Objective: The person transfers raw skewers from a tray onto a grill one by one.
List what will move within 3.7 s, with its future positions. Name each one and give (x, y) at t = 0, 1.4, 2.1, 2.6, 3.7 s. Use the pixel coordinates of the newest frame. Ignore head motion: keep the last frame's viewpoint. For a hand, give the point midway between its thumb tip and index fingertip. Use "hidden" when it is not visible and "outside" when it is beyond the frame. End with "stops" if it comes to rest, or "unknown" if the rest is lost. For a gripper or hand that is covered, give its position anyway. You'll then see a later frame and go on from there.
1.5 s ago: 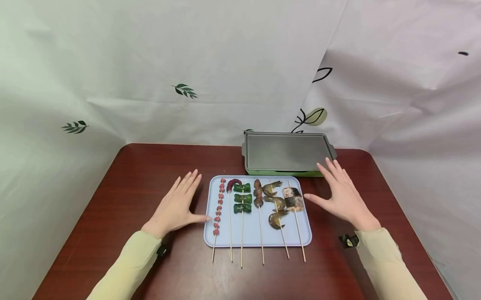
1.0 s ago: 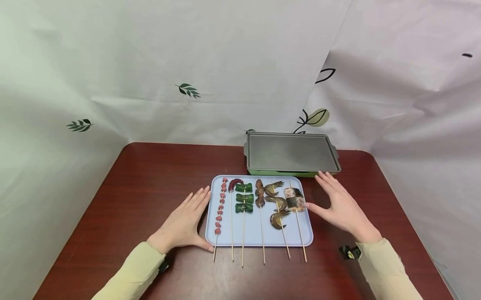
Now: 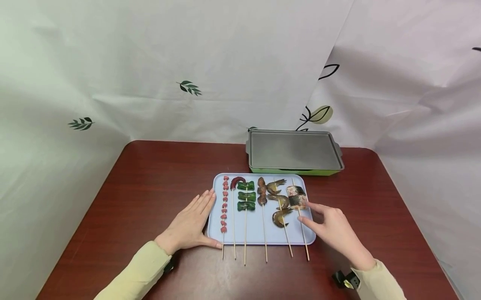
fish chunk skewer: (298, 206) (299, 207) (311, 193) (331, 159) (329, 155)
right hand: (300, 212) (301, 229) (316, 218) (335, 182) (334, 170)

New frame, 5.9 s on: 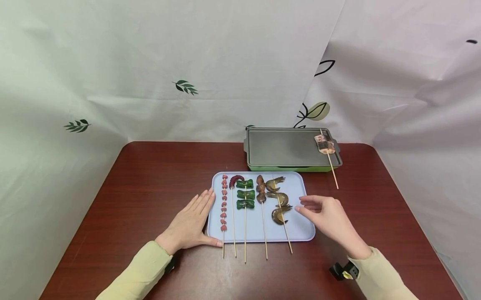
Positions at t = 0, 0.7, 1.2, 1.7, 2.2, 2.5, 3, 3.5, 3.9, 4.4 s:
shrimp skewer: (280, 203) (280, 203) (280, 205) (281, 204) (284, 204) (286, 204) (286, 206) (290, 194) (304, 165) (311, 151)
right hand: (296, 206) (283, 230) stops

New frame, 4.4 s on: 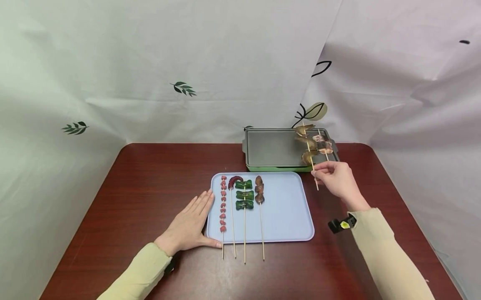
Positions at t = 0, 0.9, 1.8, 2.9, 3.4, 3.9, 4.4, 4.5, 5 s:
right hand: (313, 172) (313, 169) (314, 165) (287, 197) (271, 211) (259, 223) (257, 227) stops

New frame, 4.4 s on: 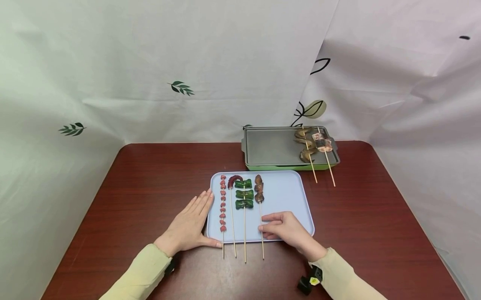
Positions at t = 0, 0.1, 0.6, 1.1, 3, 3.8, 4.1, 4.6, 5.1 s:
brown meat skewer: (259, 199) (259, 199) (260, 200) (263, 199) (294, 149) (295, 144) (294, 148) stops
right hand: (257, 226) (257, 226) (259, 227) (266, 227) (299, 181) (299, 164) (297, 167) (298, 166) (302, 153)

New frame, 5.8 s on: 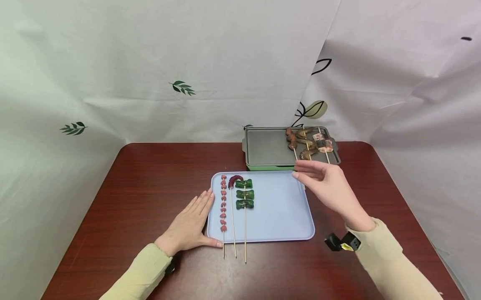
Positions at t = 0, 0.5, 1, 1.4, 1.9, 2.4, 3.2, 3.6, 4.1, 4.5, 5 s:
green pepper skewer: (245, 203) (245, 203) (245, 203) (245, 203) (245, 203) (245, 203) (248, 201) (249, 201) (250, 200) (250, 199) (250, 195)
right hand: (293, 170) (277, 189) (264, 208) (250, 224) (244, 230) (243, 231) (250, 231) (253, 231) (254, 232) (254, 232) (257, 229)

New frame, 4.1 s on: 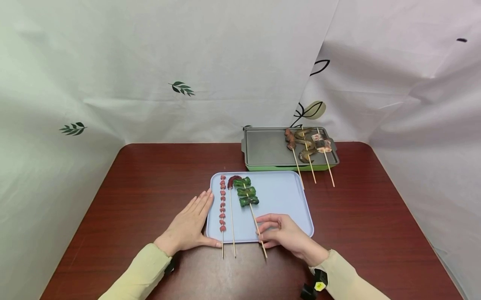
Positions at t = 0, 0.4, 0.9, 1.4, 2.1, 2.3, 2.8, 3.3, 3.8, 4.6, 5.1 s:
green pepper skewer: (250, 200) (249, 199) (250, 194) (258, 180) (279, 149) (280, 145) (279, 142) (280, 147) stops
right hand: (253, 232) (254, 232) (257, 229) (264, 214) (281, 180) (282, 173) (282, 166) (281, 168) (281, 168) (284, 161) (284, 157)

